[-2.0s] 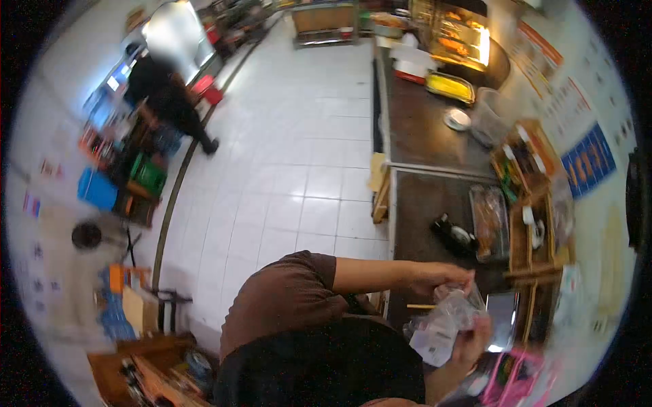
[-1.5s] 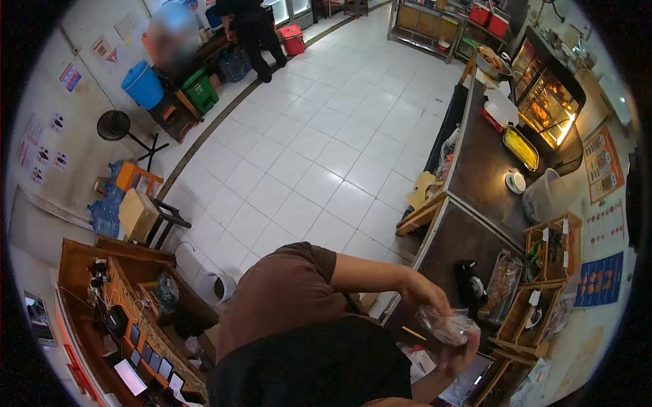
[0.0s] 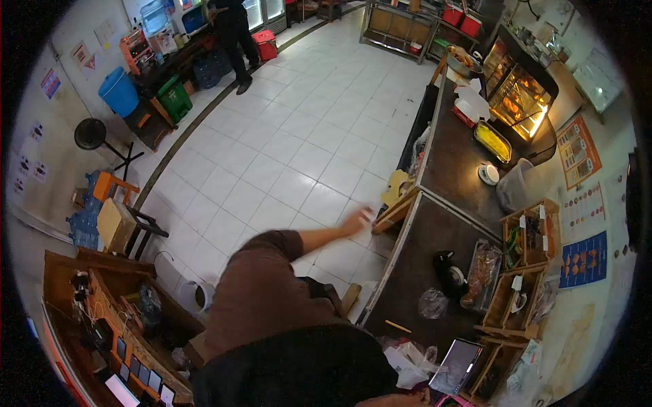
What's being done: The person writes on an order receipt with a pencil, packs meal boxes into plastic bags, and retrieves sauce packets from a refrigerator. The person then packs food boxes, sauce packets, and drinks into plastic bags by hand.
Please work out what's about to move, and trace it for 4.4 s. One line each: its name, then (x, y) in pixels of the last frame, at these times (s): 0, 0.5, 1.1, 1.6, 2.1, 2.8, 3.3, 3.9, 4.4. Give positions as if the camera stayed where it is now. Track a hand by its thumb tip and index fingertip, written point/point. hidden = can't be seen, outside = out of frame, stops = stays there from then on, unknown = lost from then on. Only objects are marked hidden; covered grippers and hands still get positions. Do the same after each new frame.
left hand: (370, 223)/(372, 213) (197, 104)/(186, 93) outside (395, 402)/(383, 405) (381, 406)/(378, 405) (414, 336)/(414, 334) (415, 337)/(417, 335) (438, 350)/(432, 351) (434, 351)/(429, 354)
right hand: (425, 391)/(430, 390) (441, 396)/(442, 396) outside (401, 404)/(395, 400) outside (382, 377)/(371, 379) (386, 387)/(382, 390) (411, 393)/(414, 392) (421, 388)/(422, 388)

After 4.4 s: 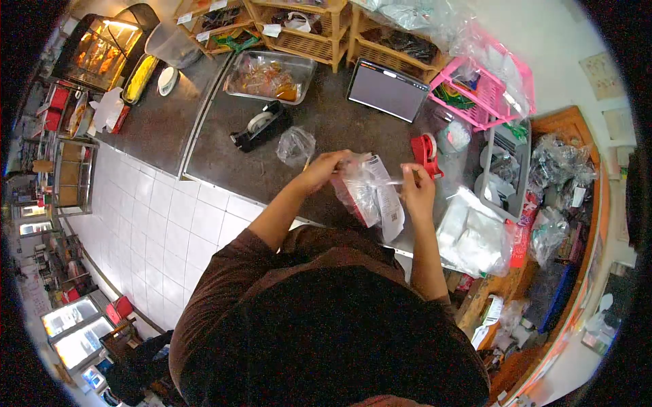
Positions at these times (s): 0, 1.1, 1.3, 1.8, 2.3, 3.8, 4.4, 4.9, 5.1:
small clear plastic bag: (295, 147) (291, 171) (293, 162) (312, 165) stops
long order receipt: hidden hidden hidden hidden (82, 139) (115, 135) (88, 111) (66, 104) (65, 99)
red meal box with fried chicken pieces: hidden hidden hidden hidden (71, 143) (113, 124) (134, 122) stops
left hand: (349, 156)/(356, 156) (272, 175)/(280, 172) (281, 166)/(278, 164) (278, 186)/(275, 172) (135, 232)/(139, 227) (112, 134)/(114, 130) (92, 99)/(105, 93) (73, 90)/(82, 84) (70, 87)/(79, 80)
right hand: (402, 170)/(404, 166) (318, 162)/(318, 151) (308, 178)/(306, 163) (305, 182)/(305, 170) (148, 188)/(154, 182) (127, 151)/(131, 148) (114, 133)/(116, 131) (151, 135)/(153, 131) (87, 104)/(89, 104)

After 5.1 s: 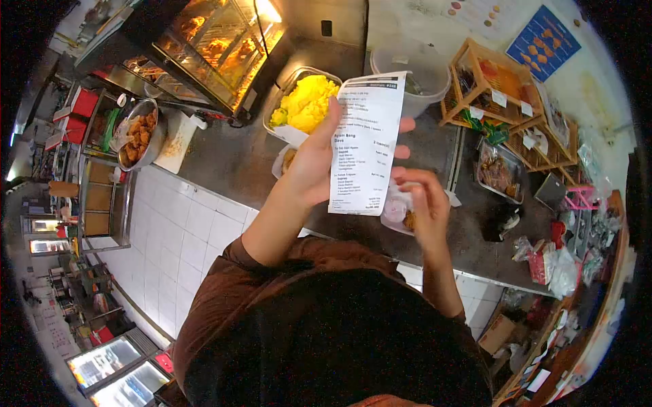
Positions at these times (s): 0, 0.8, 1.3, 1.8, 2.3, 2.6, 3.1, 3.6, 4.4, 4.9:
yellow pencil: hidden hidden hidden hidden (479, 237) (466, 239) hidden hidden hidden hidden
long order receipt: (365, 144) (299, 104) (311, 108) (371, 144) (478, 224) (466, 230) stops
red meal box with chicken and rice: (402, 212) (402, 212) (402, 212) (402, 212) (402, 212) (402, 212) (402, 212) (402, 212) (414, 221) (420, 224)
small orange sauce packet: hidden hidden (503, 109) (411, 201) (411, 201) (411, 201) (411, 201) (411, 201) hidden hidden
left hand: (328, 95)/(393, 102) (260, 75)/(302, 72) (270, 79)/(319, 74) (332, 95)/(396, 112) (489, 209)/(486, 187) (452, 265)/(459, 249) (450, 265)/(457, 249) (448, 189)/(451, 173) (405, 196)/(398, 199) (408, 221)/(416, 192)
right hand: (410, 184)/(403, 179) (503, 72)/(510, 72) (516, 98)/(522, 94) (435, 200)/(440, 198) (481, 234)/(485, 225) (473, 240)/(476, 230) (470, 240)/(469, 230) (471, 207)/(478, 193) (443, 218)/(444, 218) (440, 227)/(456, 212)

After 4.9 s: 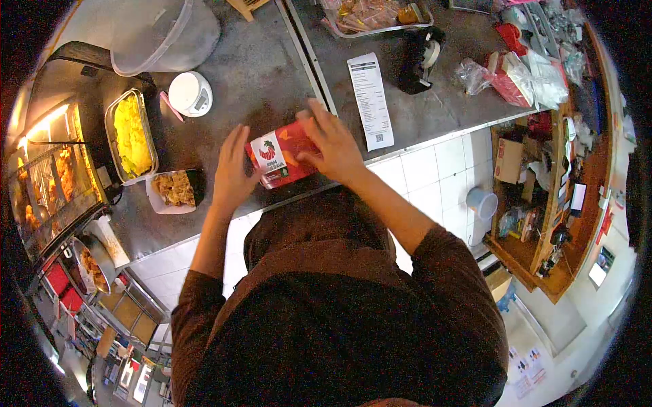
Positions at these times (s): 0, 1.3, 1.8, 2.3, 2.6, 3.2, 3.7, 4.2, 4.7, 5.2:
red meal box with chicken and rice: (285, 155) (296, 146) (296, 119) (304, 114) (304, 117) (291, 130) (318, 101) stops
red meal box with fried chicken pieces: (174, 190) (174, 190) (174, 190) (174, 190) (174, 190) (174, 190) (171, 192) (225, 171) (254, 150) (252, 146)
left hand: (264, 166)/(246, 130) (305, 168)/(286, 132) (309, 139)/(282, 108) (315, 139)/(288, 107) (306, 143)/(290, 108) (285, 151)/(276, 108) (123, 198)/(132, 184) (196, 180)/(187, 179) (214, 166)/(209, 162) (213, 161)/(210, 157)
right hand: (309, 141)/(316, 107) (371, 99)/(388, 78) (419, 91)/(413, 101) (317, 128)/(326, 133) (332, 129)/(349, 132) (290, 144)/(289, 111) (301, 171)/(284, 157) outside unknown

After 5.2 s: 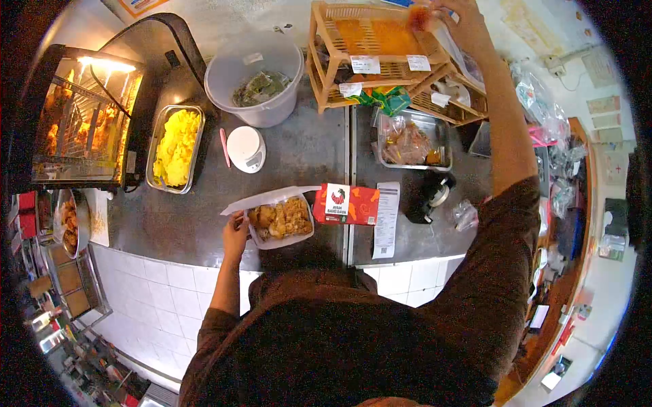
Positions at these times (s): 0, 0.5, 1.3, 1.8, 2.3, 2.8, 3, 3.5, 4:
red meal box with fried chicken pieces: (280, 220) (281, 220) (266, 235) hidden hidden hidden hidden hidden hidden
clear pouch of orange sauce: (420, 17) (287, 228) (268, 237) hidden hidden hidden hidden hidden hidden
left hand: (247, 218)/(243, 212) (248, 225)/(247, 216) (266, 366)/(268, 365) (188, 382)/(187, 380) (211, 388)/(216, 386) (175, 405)/(177, 405) outside (167, 406)/(169, 405) outside
right hand: (440, 12)/(436, 1) (294, 217)/(292, 210) (289, 225)/(298, 216) (189, 326)/(192, 323) (97, 313)/(98, 308) (132, 371)/(132, 366) (125, 366)/(125, 362) outside outside

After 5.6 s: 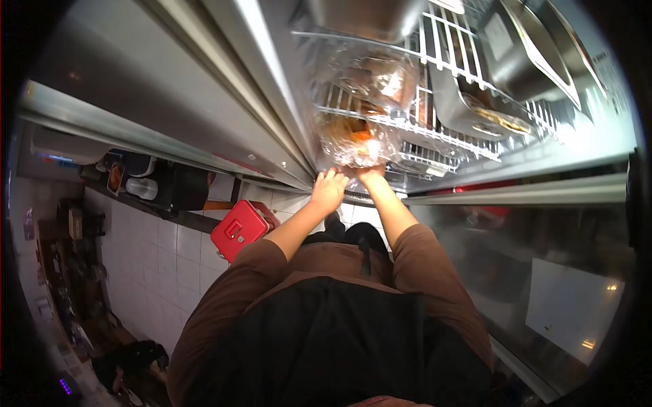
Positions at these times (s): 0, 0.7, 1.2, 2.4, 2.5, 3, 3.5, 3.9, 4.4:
large clear bag of sauce packets: (357, 140) (342, 140) (344, 140) (353, 139) (352, 138) (348, 139) (356, 143) (363, 140) (396, 204)
bunch of orange sauce packets: hidden hidden hidden hidden hidden (359, 180) (398, 182) (444, 220) (445, 326)
left hand: (343, 189)/(345, 183) (345, 189)/(348, 172) (332, 191)/(337, 183) (342, 189)/(344, 170) (347, 195)/(341, 165) (342, 177)/(340, 173) (344, 161)/(346, 155) (348, 143)/(349, 137) (402, 269)/(403, 264)
right hand: (377, 147)/(366, 136) (364, 202)/(362, 199) (345, 185)/(348, 182) unknown

